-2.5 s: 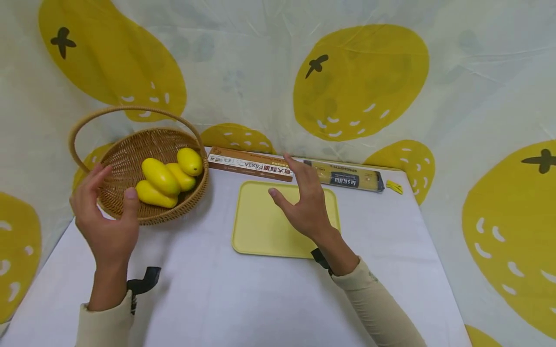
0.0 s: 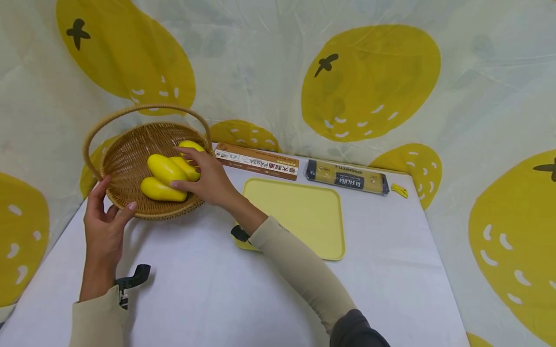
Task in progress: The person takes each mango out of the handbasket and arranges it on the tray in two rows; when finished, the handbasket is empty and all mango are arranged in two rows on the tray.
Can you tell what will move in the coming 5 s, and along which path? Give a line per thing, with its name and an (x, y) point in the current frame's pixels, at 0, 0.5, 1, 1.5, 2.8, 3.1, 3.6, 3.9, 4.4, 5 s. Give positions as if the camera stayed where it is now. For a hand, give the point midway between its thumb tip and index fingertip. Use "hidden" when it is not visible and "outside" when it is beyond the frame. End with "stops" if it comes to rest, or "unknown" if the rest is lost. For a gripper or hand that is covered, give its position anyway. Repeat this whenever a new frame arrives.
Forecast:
yellow mango: (166, 172) (167, 171) (166, 170) (164, 170) (214, 167) (235, 166) (256, 171) (260, 176) (260, 182) (261, 183)
right hand: (175, 166) (168, 166) (166, 167) (163, 168) (216, 167) (238, 164) (260, 169) (263, 175) (264, 182) (264, 182)

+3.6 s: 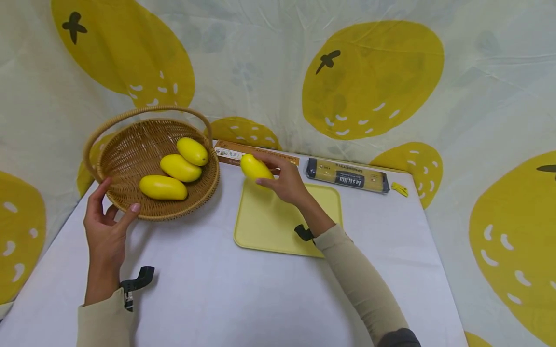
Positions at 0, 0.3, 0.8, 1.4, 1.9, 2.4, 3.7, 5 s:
yellow mango: (256, 170) (260, 175) (260, 181) stops
right hand: (260, 167) (263, 174) (264, 181) (264, 181) (263, 179) (235, 165) (186, 152) (195, 155)

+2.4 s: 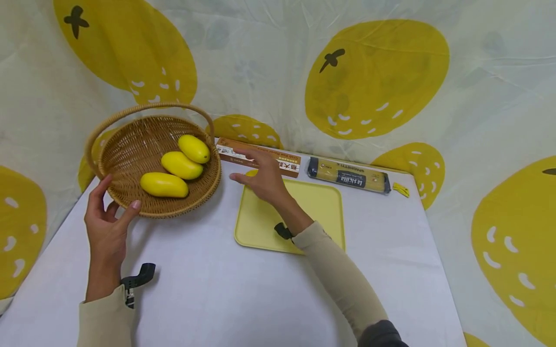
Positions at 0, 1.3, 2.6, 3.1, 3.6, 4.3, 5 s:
yellow mango: (194, 148) (191, 150) (191, 152) (206, 158) (236, 164) (279, 174) (307, 186)
right hand: (237, 163) (188, 150) (197, 153) (218, 158) (250, 163) (296, 173) (322, 184)

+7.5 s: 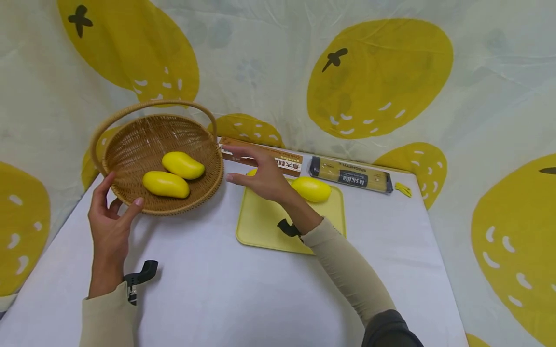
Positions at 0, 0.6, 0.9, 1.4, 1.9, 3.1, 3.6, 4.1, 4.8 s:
yellow mango: (183, 165) (183, 165) (183, 165) (183, 165) (180, 165) (170, 161) (183, 165) (214, 169) (252, 188)
right hand: (229, 163) (190, 156) (180, 154) (173, 154) (178, 159) (170, 158) (187, 161) (220, 165) (258, 186)

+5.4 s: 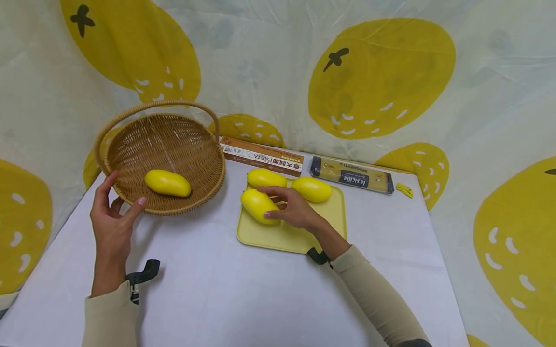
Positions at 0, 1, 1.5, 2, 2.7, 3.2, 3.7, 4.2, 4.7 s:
right hand: (265, 203) (262, 204) (250, 182) (208, 173) (166, 171) (158, 171) (157, 177) (160, 179) (156, 174)

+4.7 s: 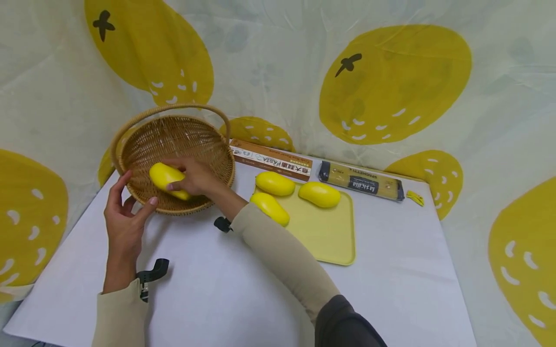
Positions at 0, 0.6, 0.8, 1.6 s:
yellow mango: (170, 181) (180, 175) (192, 175) (263, 182)
right hand: (167, 174) (180, 167) (192, 168) (267, 176)

